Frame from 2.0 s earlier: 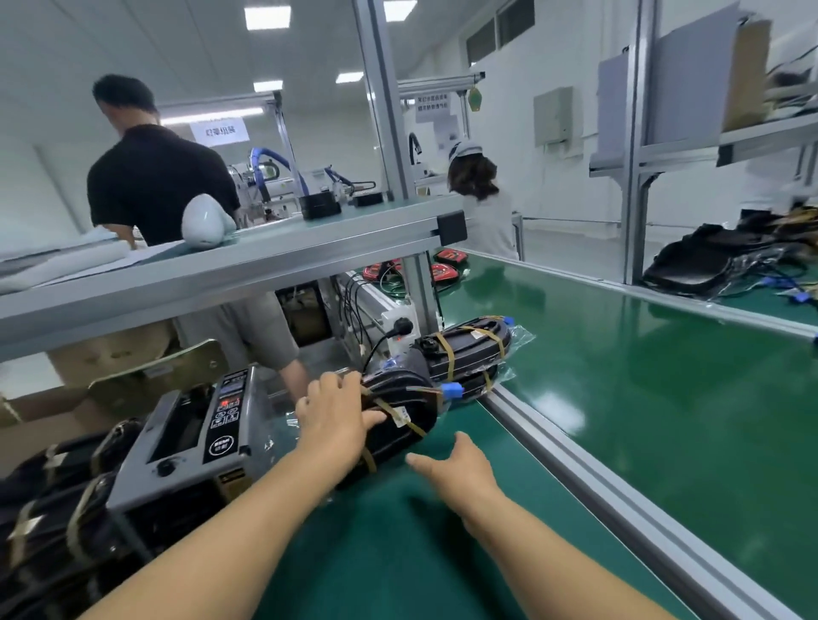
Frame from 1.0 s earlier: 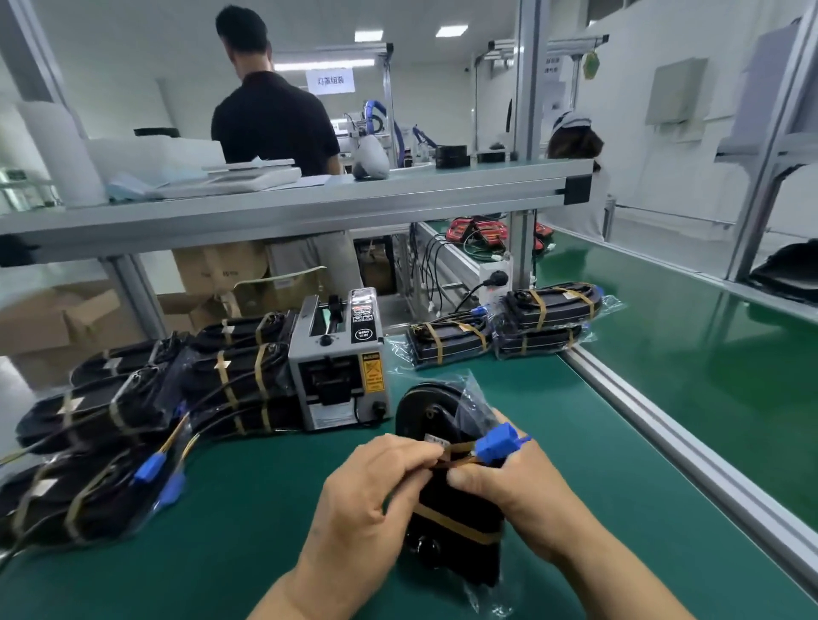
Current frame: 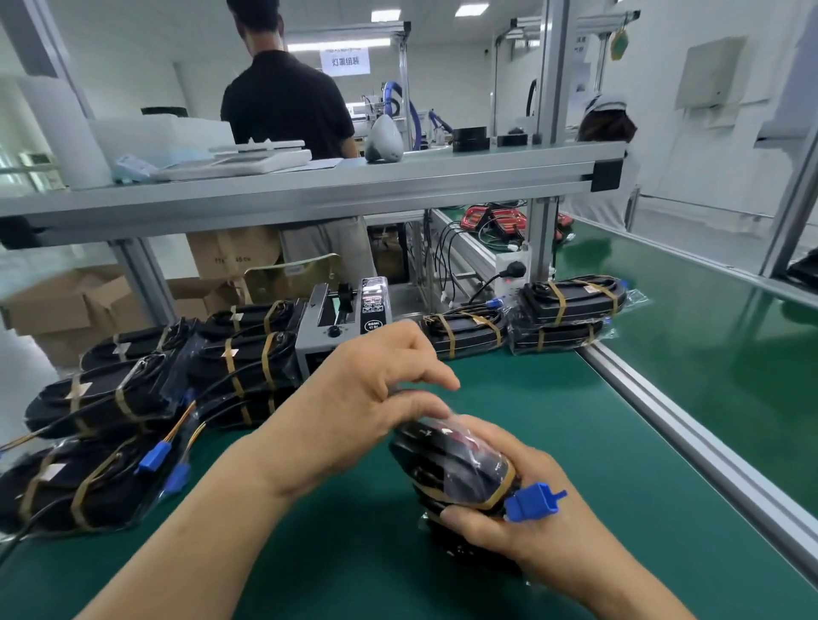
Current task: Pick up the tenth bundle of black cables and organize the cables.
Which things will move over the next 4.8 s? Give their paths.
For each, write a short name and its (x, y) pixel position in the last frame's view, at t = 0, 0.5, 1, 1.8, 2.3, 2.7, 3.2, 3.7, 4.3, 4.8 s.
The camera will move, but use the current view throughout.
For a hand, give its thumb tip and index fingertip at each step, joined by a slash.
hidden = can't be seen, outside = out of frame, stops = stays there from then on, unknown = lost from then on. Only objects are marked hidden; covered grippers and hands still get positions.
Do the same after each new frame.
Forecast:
bagged black unit with cable bundle and blue connector: (458, 479) (465, 458) (466, 446) stops
left hand: (448, 403)/(456, 389) (496, 472)/(463, 490) (448, 416)/(428, 462) (340, 367)/(337, 370) (418, 397)/(415, 408) (443, 394)/(430, 401) (450, 395)/(437, 408) (451, 395)/(436, 409) (436, 388)/(431, 394) (457, 407)/(432, 385)
right hand: (446, 515)/(437, 429) (452, 504)/(467, 413) (433, 484)/(463, 403) (432, 498)/(457, 406) (442, 496)/(458, 409) stops

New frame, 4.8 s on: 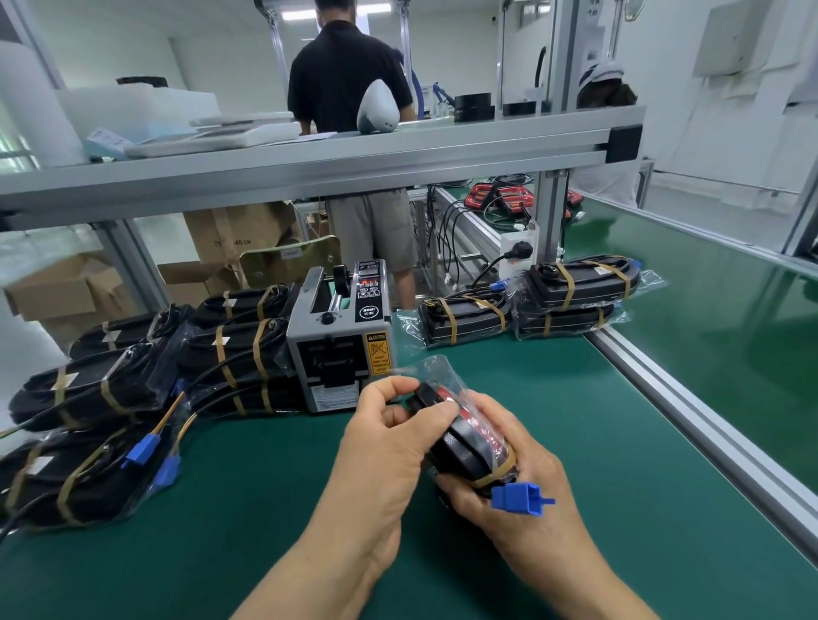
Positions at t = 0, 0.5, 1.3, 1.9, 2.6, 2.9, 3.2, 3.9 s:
bagged black unit with cable bundle and blue connector: (467, 444) (462, 463) (439, 474) (454, 458) (444, 453) (445, 452) (452, 462) (447, 465)
left hand: (455, 403)/(428, 378) (426, 408)/(411, 378) (445, 500)/(438, 422) (339, 357)/(349, 362) (331, 356)/(325, 356) (372, 366)/(365, 374) (458, 425)/(450, 431) (456, 429)/(453, 441)
right hand: (439, 491)/(456, 404) (446, 478)/(456, 396) (487, 423)/(449, 423) (476, 478)/(500, 430) (419, 500)/(456, 429) (429, 494)/(465, 427) (423, 501)/(457, 430) (421, 504)/(453, 430)

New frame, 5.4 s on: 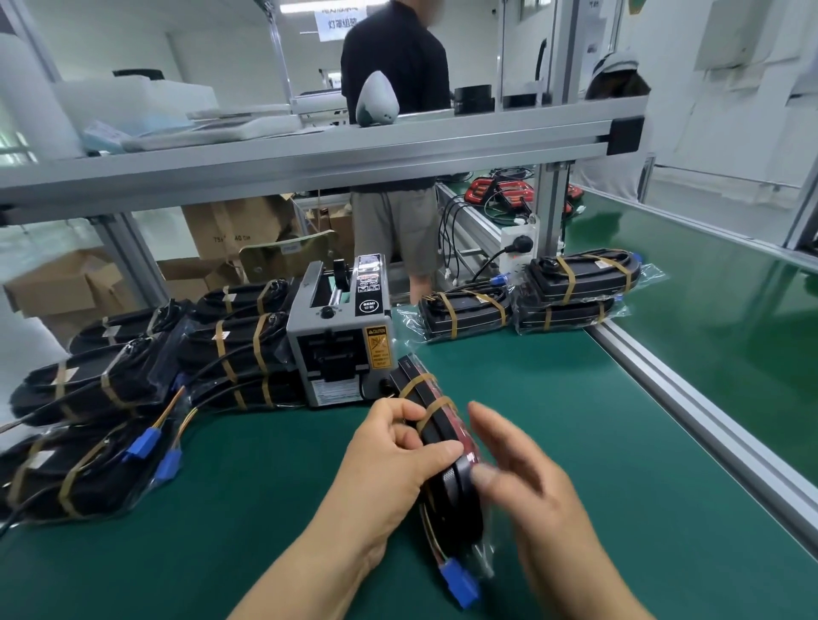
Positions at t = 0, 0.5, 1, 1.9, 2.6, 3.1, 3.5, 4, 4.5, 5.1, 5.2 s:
bagged black unit with cable bundle and blue connector: (440, 460) (441, 460) (441, 462) (440, 458) (441, 459) (441, 460) (440, 459) (438, 461) (437, 395) (450, 403) (449, 402)
left hand: (463, 441)/(430, 410) (398, 404)/(387, 418) (334, 346)/(338, 355) (407, 350)/(401, 353) (408, 357)/(402, 362) (407, 360)/(401, 363) (409, 355)/(402, 363) (411, 375)/(398, 366) (318, 354)/(325, 359) (331, 350)/(321, 353) (326, 349)/(317, 355)
right hand: (465, 481)/(462, 407) (386, 383)/(414, 391) (389, 382)/(406, 388) (386, 383)/(403, 385) (388, 384)/(404, 382) (392, 386)/(403, 383) (387, 385)/(405, 384) (370, 395)/(405, 395) (425, 370)/(425, 339) (448, 364)/(455, 341) (480, 352)/(456, 344)

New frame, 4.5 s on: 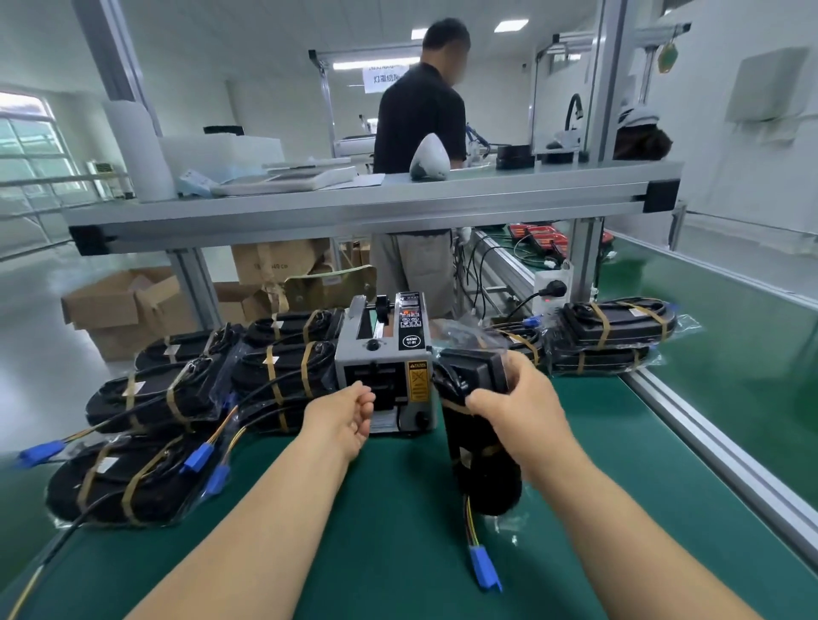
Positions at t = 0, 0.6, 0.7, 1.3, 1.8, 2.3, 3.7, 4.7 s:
bagged black unit with cable bundle and blue connector: (479, 432) (495, 441) (494, 440) (498, 456) (499, 459) (491, 457) (483, 447) (456, 482)
left hand: (361, 384)/(369, 390) (373, 381)/(365, 384) (369, 380)/(362, 385) (502, 395)/(491, 404) (494, 401)/(486, 412) (487, 403)/(477, 411) (496, 422)/(459, 364) (470, 540)/(467, 460)
right hand: (469, 407)/(469, 378) (494, 403)/(502, 382) (524, 394)/(503, 385) (557, 404)/(501, 391) (553, 406)/(500, 397) (543, 406)/(491, 393) (548, 411)/(500, 385) (500, 464)/(474, 445)

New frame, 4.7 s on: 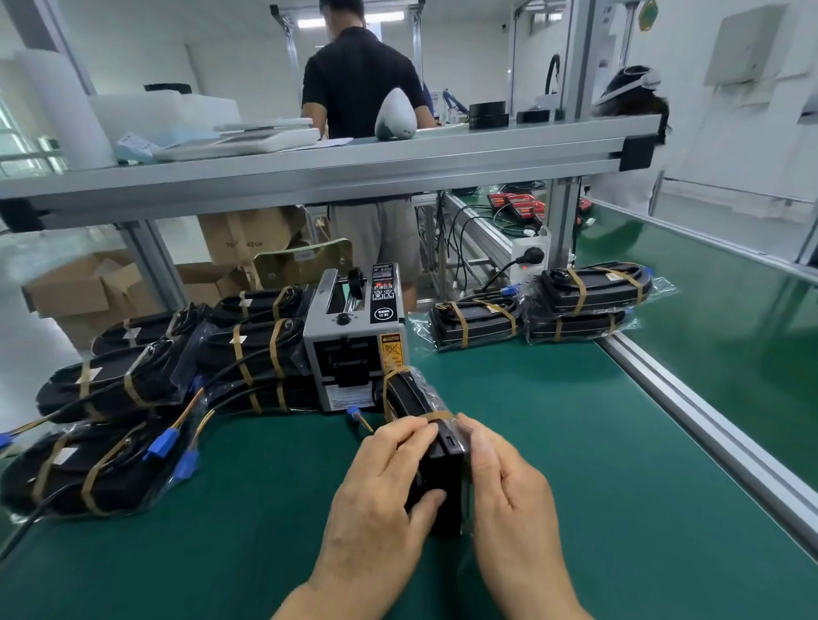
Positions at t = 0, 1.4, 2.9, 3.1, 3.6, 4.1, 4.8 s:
left hand: (444, 510)/(440, 432) (443, 420)/(447, 437) (442, 436)/(429, 424) (452, 426)/(433, 435) (439, 453)/(430, 435) (439, 451)/(426, 432) (341, 362)/(349, 368)
right hand: (472, 434)/(445, 416) (466, 436)/(450, 419) (473, 429)/(440, 431) (473, 425)/(442, 426) (476, 433)/(444, 429) (379, 389)/(410, 356) (422, 354)/(430, 376)

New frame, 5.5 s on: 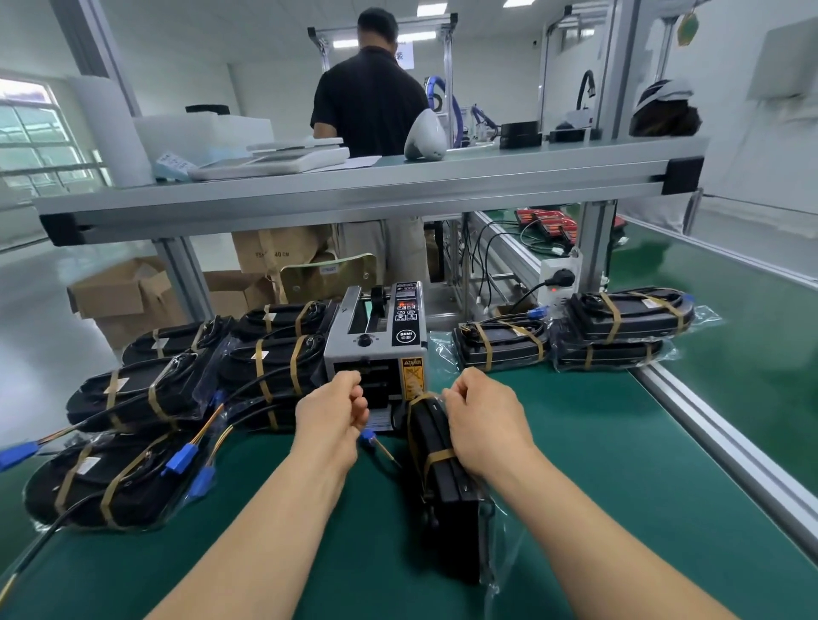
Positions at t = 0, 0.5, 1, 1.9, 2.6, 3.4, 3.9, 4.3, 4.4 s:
bagged black unit with cable bundle and blue connector: (449, 486) (448, 487) (447, 487) (447, 487) (442, 486) (419, 526) (132, 563) (16, 619) outside
left hand: (360, 375)/(356, 381) (431, 397)/(426, 408) (433, 396)/(425, 404) (435, 391)/(421, 401) (418, 402)/(419, 395) (306, 492)/(302, 483) (51, 528)/(105, 540) outside outside
right hand: (450, 384)/(455, 405) (449, 385)/(457, 408) (447, 384)/(457, 408) (445, 384)/(453, 407) (435, 386)/(448, 409) (397, 443)/(385, 471) (207, 472)/(219, 488) (81, 585)/(118, 549) (72, 572)/(115, 529)

